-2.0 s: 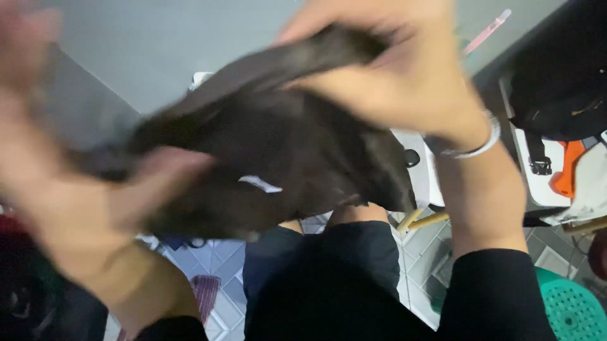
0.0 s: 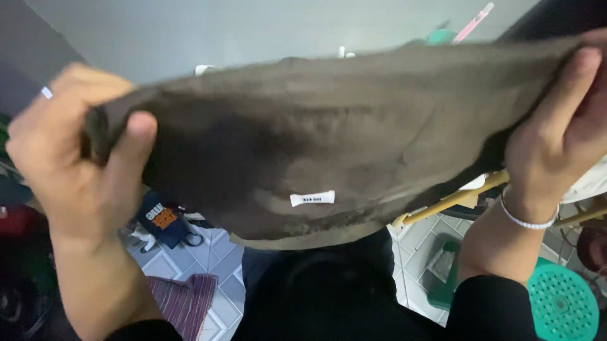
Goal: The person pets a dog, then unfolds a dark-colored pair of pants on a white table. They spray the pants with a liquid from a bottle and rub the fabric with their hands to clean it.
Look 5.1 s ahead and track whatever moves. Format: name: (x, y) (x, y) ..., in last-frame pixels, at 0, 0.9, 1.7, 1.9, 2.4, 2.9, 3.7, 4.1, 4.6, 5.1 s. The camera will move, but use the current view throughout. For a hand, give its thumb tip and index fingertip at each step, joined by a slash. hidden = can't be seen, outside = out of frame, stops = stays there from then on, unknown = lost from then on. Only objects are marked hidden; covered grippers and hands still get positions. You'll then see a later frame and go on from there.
dark brown fabric with white label: (322, 147) (319, 162) (319, 172) stops
small round black lid: (404, 144) (404, 144) (404, 144) (405, 142) (409, 137) (408, 135) (405, 131) (405, 129) (452, 77) (443, 81)
left hand: (150, 114)/(145, 110) (262, 86)/(249, 75) (281, 126)/(265, 101) (259, 121)/(243, 102) (256, 141)/(239, 140) (250, 137)/(240, 142) (252, 142)/(237, 137) (253, 143)/(235, 139) (255, 139)/(241, 138) (255, 139)/(239, 135)
right hand: (593, 63)/(579, 44) (379, 80)/(386, 65) (349, 112)/(349, 103) (409, 124)/(403, 110) (404, 141)/(408, 121) (408, 128)/(406, 117) (405, 132)/(408, 118) (404, 135)/(405, 120) (442, 85)/(452, 71) (447, 89)/(454, 81)

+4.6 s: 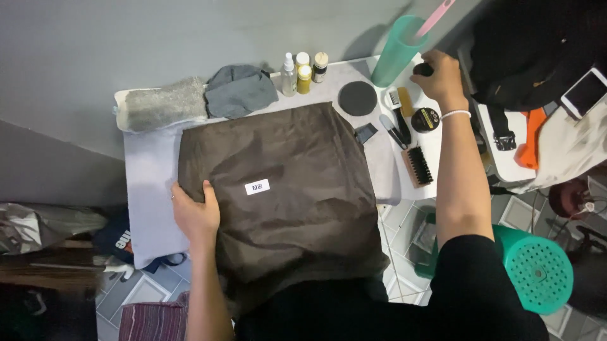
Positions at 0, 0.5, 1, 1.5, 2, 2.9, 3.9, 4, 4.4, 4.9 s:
small round black lid: (423, 69) (413, 77) stops
wooden brush with black bristles: (417, 167) (417, 167) (409, 170) (405, 171) (399, 165) (391, 165) stops
round black sponge pad: (358, 99) (358, 99) (358, 99) (358, 99) (358, 99) (354, 102) (349, 112) stops
clear spray bottle: (288, 76) (288, 76) (288, 76) (288, 76) (288, 76) (288, 76) (288, 76) (288, 76) (278, 93) (286, 100)
left hand: (204, 184)/(187, 184) (204, 184)/(185, 180) (203, 191)/(169, 179) (282, 193)/(270, 172) (270, 194)/(260, 178) (258, 173)/(223, 141) (252, 169)/(224, 143) stops
right hand: (412, 77)/(422, 59) (418, 84)/(425, 74) (400, 172)/(429, 161) (396, 178)/(419, 160) (391, 174)/(410, 152) (366, 110)/(353, 85) (319, 78)/(320, 73) (297, 81)/(303, 59) (274, 93)/(280, 79) (277, 102)/(285, 84)

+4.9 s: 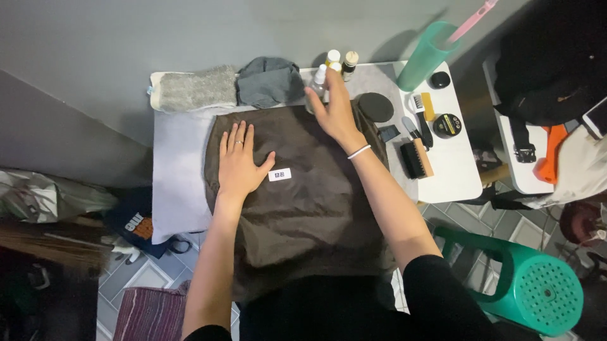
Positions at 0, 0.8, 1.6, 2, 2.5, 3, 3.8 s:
clear spray bottle: (318, 88) (347, 122) (332, 134) (335, 135) (337, 135) (357, 132) (363, 135)
left hand: (274, 154)/(251, 127) (274, 153)/(252, 127) (271, 153)/(250, 128) (258, 144)/(247, 127) (228, 137)/(230, 124) (218, 143)/(218, 130) (216, 144)/(218, 131)
right hand: (309, 89)/(319, 72) (330, 127)/(344, 103) (323, 138)/(334, 113) (335, 142)/(331, 112) (339, 140)/(335, 113) (352, 140)/(355, 108) (358, 144)/(363, 112)

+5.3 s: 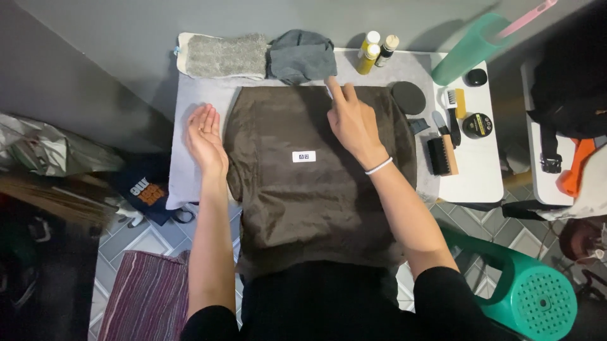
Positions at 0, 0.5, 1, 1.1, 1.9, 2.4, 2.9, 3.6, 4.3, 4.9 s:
round black sponge pad: (408, 98) (408, 98) (408, 98) (408, 98) (408, 98) (408, 98) (408, 98) (408, 98) (408, 98) (411, 80)
clear spray bottle: (332, 98) hidden hidden hidden hidden hidden (328, 135) (459, 98) (425, 47) (422, 49)
left hand: (195, 117)/(201, 108) (181, 123)/(191, 106) (174, 121)/(189, 106) (175, 120)/(189, 106) (178, 119)/(191, 107) (177, 120)/(191, 107) (176, 119)/(190, 106) (178, 116)/(191, 103) (187, 114)/(193, 103) (225, 112)/(216, 101)
right hand: (337, 109)/(328, 78) (326, 116)/(309, 93) (355, 137)/(344, 113) (366, 141)/(356, 116) (407, 112)/(397, 87) (337, 108)/(321, 81) (332, 148)/(312, 127) (435, 109)/(481, 74) (416, 59)/(444, 25) (405, 83)/(414, 74)

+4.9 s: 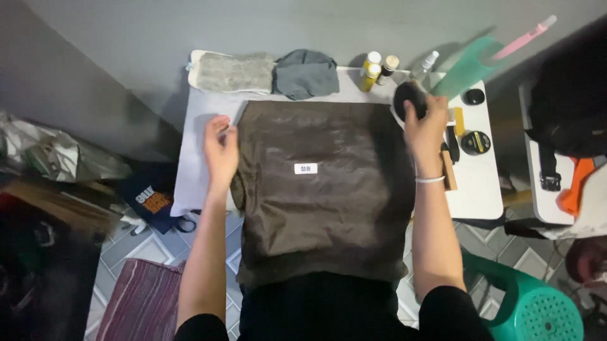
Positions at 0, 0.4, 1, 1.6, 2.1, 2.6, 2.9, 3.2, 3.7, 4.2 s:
round black sponge pad: (410, 100) (270, 119) (321, 121) (392, 120) (329, 119) (286, 143) (310, 139) (342, 140) (378, 137) (386, 129)
left hand: (233, 126)/(225, 116) (251, 109)/(239, 92) (273, 123)/(269, 108) (266, 114)/(271, 106) (230, 112)/(252, 115) (268, 125)/(264, 122) (272, 129)/(265, 121) (269, 130)/(265, 121) (270, 129)/(266, 123) (253, 117)/(261, 119)
right hand: (405, 103)/(413, 94) (271, 130)/(261, 124) (334, 124)/(315, 122) (396, 121)/(390, 118) (330, 120)/(328, 106) (278, 153)/(284, 149) (305, 148)/(307, 144) (339, 148)/(339, 145) (372, 146)/(372, 143) (375, 129)/(376, 127)

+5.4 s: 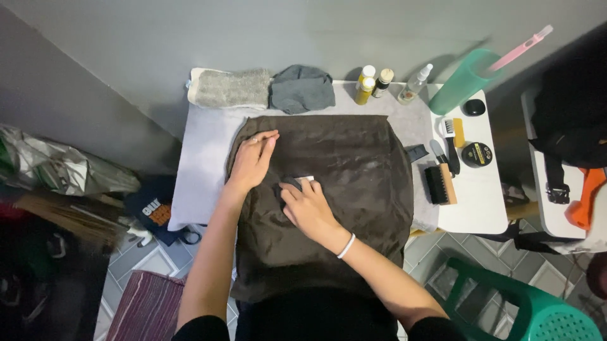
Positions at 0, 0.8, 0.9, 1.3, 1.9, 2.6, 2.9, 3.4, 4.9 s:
round black sponge pad: (289, 191) (293, 170) (298, 169) (326, 198) (333, 173) (370, 174) (370, 177) (380, 210) (342, 116)
left hand: (271, 139)/(281, 136) (287, 142)/(290, 140) (290, 149)/(290, 140) (299, 161)/(291, 140) (340, 139)/(343, 143) (349, 136)/(361, 132) (379, 144)/(383, 149) (368, 139)/(382, 143) (242, 132)/(237, 116)
right hand: (286, 204)/(287, 199) (286, 188)/(286, 180) (294, 191)/(294, 185) (318, 204)/(317, 200) (325, 187)/(325, 183) (361, 179)/(362, 169) (359, 188)/(362, 175) (373, 212)/(376, 209) (332, 124)/(326, 114)

